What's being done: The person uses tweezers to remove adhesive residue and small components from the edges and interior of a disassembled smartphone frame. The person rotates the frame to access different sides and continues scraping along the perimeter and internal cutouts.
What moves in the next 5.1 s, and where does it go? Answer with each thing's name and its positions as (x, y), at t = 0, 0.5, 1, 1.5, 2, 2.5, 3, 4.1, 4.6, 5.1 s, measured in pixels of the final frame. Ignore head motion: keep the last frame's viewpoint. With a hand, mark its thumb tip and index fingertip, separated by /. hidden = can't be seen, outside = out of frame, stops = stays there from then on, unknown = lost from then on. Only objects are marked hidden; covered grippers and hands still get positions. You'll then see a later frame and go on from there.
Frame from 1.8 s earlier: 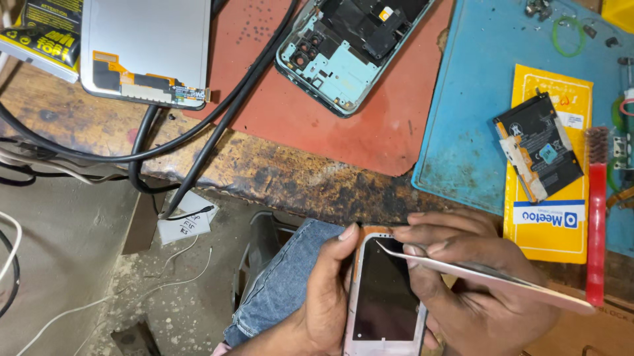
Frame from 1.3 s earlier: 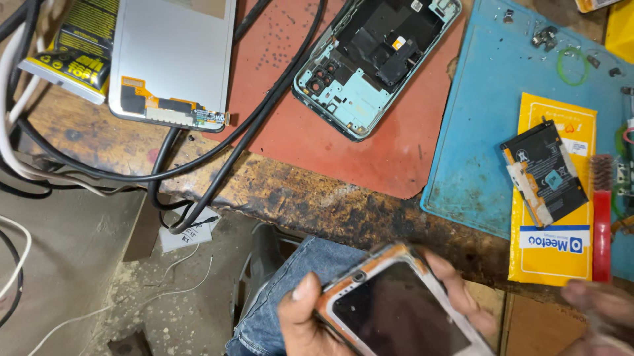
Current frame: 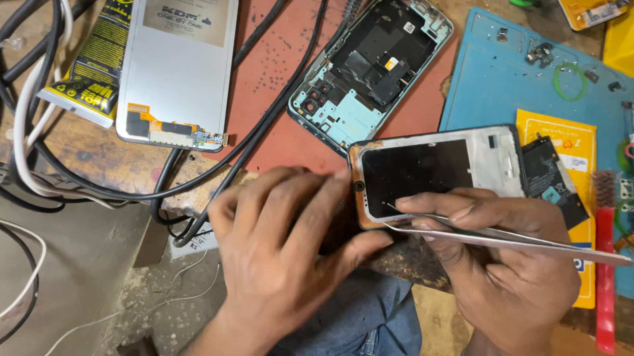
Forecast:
smartphone frame with black panel and copper edge: (438, 176) (419, 160) (420, 164) (423, 164) (422, 168) (417, 162) (421, 165) (413, 167) (417, 170) (421, 193)
curved metal tweezers: (510, 240) (436, 230) (435, 231) (442, 244) (450, 227) (447, 223) (448, 249) (467, 212) (464, 204) (448, 215)
left hand: (387, 240)/(342, 173) (350, 229)/(330, 208) (351, 232)/(333, 211) (349, 231)/(335, 212) (349, 245)/(334, 212) (342, 259)/(330, 208) (335, 269)/(334, 212) (344, 258)/(322, 204) (370, 235)/(287, 133) (372, 255)/(308, 189)
right hand: (431, 231)/(472, 219) (350, 229)/(360, 187) (363, 229)/(372, 195) (373, 233)/(385, 210) (384, 229)/(400, 207) (380, 218)/(406, 194) (375, 242)/(388, 229) (401, 206)/(427, 185) (396, 201)/(431, 178) (378, 207)/(390, 188)

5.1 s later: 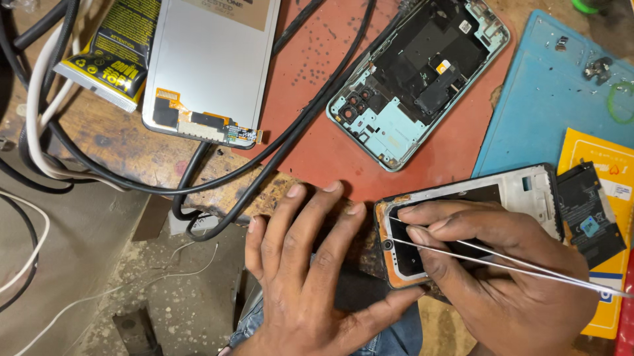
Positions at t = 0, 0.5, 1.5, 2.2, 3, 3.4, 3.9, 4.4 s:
curved metal tweezers: (510, 264) (489, 238) (492, 237) (491, 239) (493, 239) (485, 252) (483, 255) (498, 251)
left hand: (412, 288)/(354, 210) (414, 270)/(360, 218) (417, 277)/(368, 223) (414, 278)/(368, 223) (415, 279)/(364, 216) (412, 279)/(364, 218) (411, 273)/(367, 218) (415, 277)/(367, 219)
right hand: (425, 238)/(445, 222) (412, 233)/(439, 202) (405, 238)/(429, 213) (405, 237)/(426, 213) (410, 233)/(441, 209) (404, 216)/(434, 192) (402, 235)/(428, 206) (418, 236)/(451, 208)

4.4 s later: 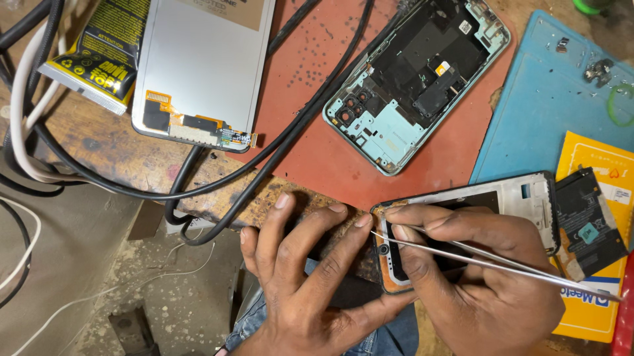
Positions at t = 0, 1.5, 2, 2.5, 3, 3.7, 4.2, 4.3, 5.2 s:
smartphone frame with black panel and copper edge: (466, 229) (466, 228) (467, 227) (468, 229) (469, 231) (478, 234) (470, 227) stops
curved metal tweezers: (495, 261) (499, 260) (495, 264) (499, 263) (534, 271) (505, 321) (490, 314) (487, 311) (489, 308)
left hand: (411, 284)/(364, 225) (413, 287)/(360, 222) (412, 285)/(363, 221) (410, 284)/(363, 221) (416, 297)/(356, 210) (444, 307)/(375, 238) (421, 295)/(372, 241) stops
right hand: (415, 243)/(449, 216) (414, 250)/(451, 220) (413, 253)/(450, 226) (414, 254)/(451, 225) (455, 243)/(513, 220) (444, 284)/(468, 266) (407, 281)/(430, 259) (404, 285)/(425, 261) (415, 290)/(431, 266)

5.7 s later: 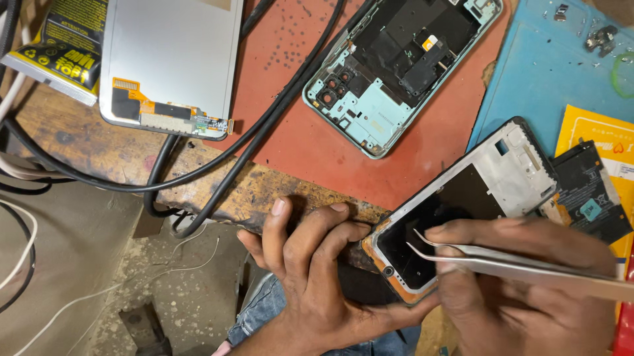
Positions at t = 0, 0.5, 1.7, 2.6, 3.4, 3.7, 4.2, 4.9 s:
smartphone frame with black panel and copper edge: (461, 210) (460, 208) (461, 204) (458, 203) (461, 201) (461, 200) (456, 198) (455, 200)
curved metal tweezers: (530, 269) (523, 247) (485, 264) (491, 256) (513, 233) (510, 262) (553, 190) (570, 178)
left hand: (432, 288)/(355, 227) (437, 290)/(354, 226) (418, 280)/(351, 229) (426, 279)/(350, 229) (432, 284)/(366, 214) (434, 282)/(372, 214) (438, 283)/(367, 219) (437, 288)/(370, 219)
right hand: (431, 242)/(474, 206) (453, 266)/(460, 247) (406, 273)/(427, 234) (408, 248)/(454, 218) (432, 232)/(472, 207) (429, 234)/(458, 219) (464, 202)/(495, 191) (475, 171)/(510, 154)

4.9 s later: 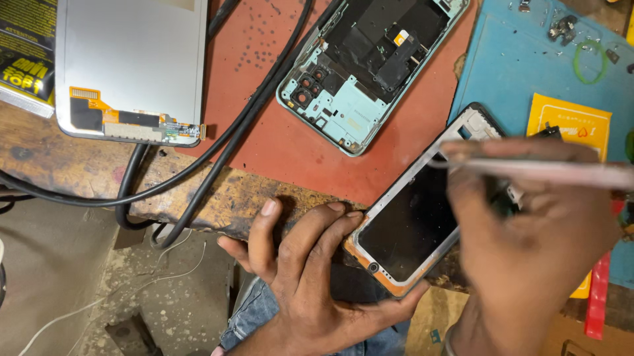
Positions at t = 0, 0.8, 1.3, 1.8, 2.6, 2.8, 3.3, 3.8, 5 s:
smartphone frame with black panel and copper edge: (432, 198) (435, 201) (442, 198) (435, 196) (493, 262) outside (477, 226) (467, 214) (451, 255)
curved metal tweezers: (540, 171) (556, 166) (503, 229) (577, 147) outside outside outside (556, 345) outside
left hand: (420, 286)/(349, 222) (420, 288)/(353, 221) (419, 285)/(354, 218) (418, 279)/(352, 218) (472, 355)/(384, 267) outside/(409, 241) (507, 98)/(535, 142) (497, 74)/(541, 125) (454, 104)/(541, 167)
right hand: (449, 168)/(482, 150) (452, 163)/(481, 146) (428, 195)/(460, 181) (457, 156)/(482, 152) (608, 243)/outside (614, 296)/outside (585, 332)/(600, 302) (504, 288)/(554, 276) (599, 212)/(620, 199)

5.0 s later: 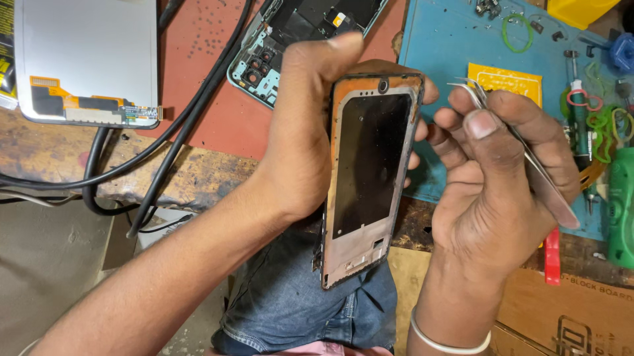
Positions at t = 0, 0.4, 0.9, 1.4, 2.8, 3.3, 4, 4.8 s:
smartphone frame with black panel and copper edge: (369, 180) (373, 186) (372, 186) (373, 187) (371, 196) (372, 196) (372, 194) (376, 199)
curved metal tweezers: (518, 148) (520, 148) (514, 147) (512, 148) (512, 158) (514, 161) (514, 151) (515, 182)
left hand: (329, 42)/(424, 91) (350, 60)/(421, 89) (349, 60)/(410, 86) (349, 60)/(413, 90) (349, 69)/(416, 104) (358, 73)/(419, 102) (355, 73)/(421, 103) (364, 76)/(425, 104)
right hand: (482, 122)/(494, 106) (473, 120)/(484, 104) (463, 112)/(473, 104) (460, 106)/(469, 103) (458, 113)/(467, 108) (454, 110)/(463, 114) (459, 108)/(470, 106) (478, 140)/(499, 130)

